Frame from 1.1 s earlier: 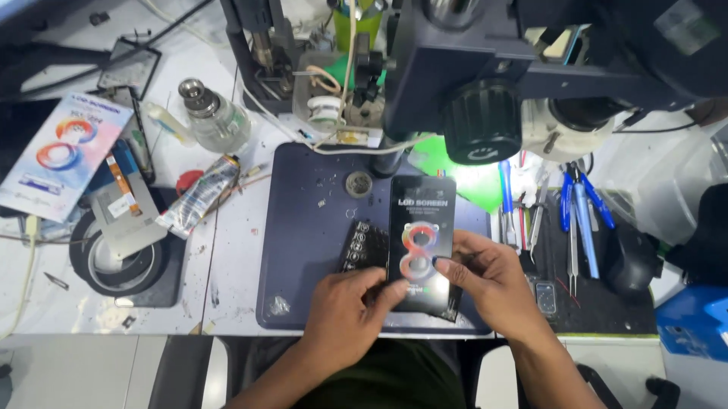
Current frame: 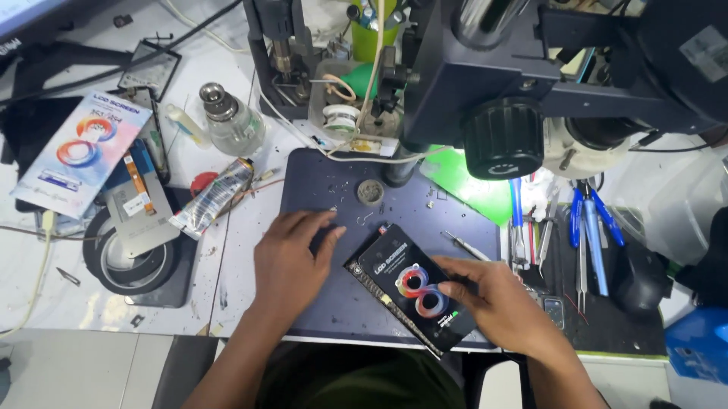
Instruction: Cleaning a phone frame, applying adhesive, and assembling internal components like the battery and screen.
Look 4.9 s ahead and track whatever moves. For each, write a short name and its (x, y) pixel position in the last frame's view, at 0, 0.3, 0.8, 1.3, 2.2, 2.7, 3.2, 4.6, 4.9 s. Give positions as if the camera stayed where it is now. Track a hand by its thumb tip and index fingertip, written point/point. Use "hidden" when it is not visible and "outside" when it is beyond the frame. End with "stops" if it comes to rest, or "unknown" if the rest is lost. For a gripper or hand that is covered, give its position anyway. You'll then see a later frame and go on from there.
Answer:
left hand: (340, 227)/(335, 214) (333, 219)/(325, 205) (347, 219)/(342, 206) (347, 216)/(343, 211) (340, 202)/(342, 192) (383, 148)/(381, 165) (409, 189)/(398, 204) (422, 193)/(424, 194) (425, 190)/(427, 194)
right hand: (438, 287)/(424, 255) (429, 289)/(427, 260) (458, 260)/(451, 250) (469, 217)/(464, 214) (479, 233)/(475, 227) (438, 203)/(435, 199) (431, 214)/(428, 205) (438, 191)/(436, 199) (437, 193)/(435, 197)

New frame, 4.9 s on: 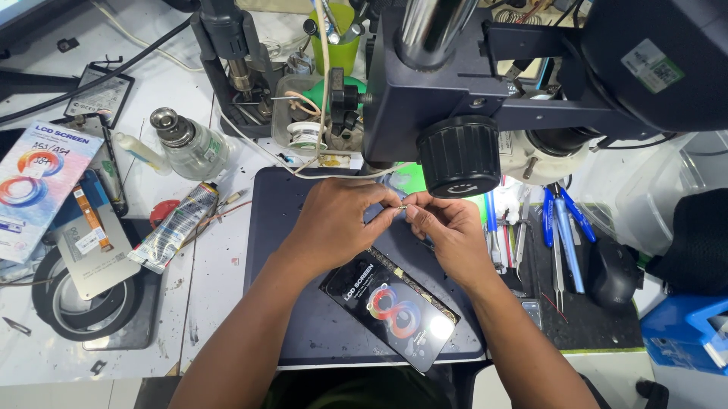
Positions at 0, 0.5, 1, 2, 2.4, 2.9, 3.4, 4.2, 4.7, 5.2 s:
left hand: (395, 208)/(396, 211) (395, 206)/(395, 216) (397, 206)/(398, 212) (402, 202)/(406, 204) (401, 205)/(410, 207) (403, 203)/(407, 210) (403, 204)/(411, 206) (407, 201)/(416, 202) (407, 196)/(418, 195) (406, 195)/(411, 209)
right hand: (408, 208)/(406, 211) (409, 213)/(405, 205) (408, 211)/(404, 202) (413, 207)/(405, 199) (411, 208)/(402, 203) (412, 207)/(403, 203) (415, 207)/(407, 200) (417, 207)/(409, 197) (421, 210)/(410, 207) (412, 215)/(425, 202)

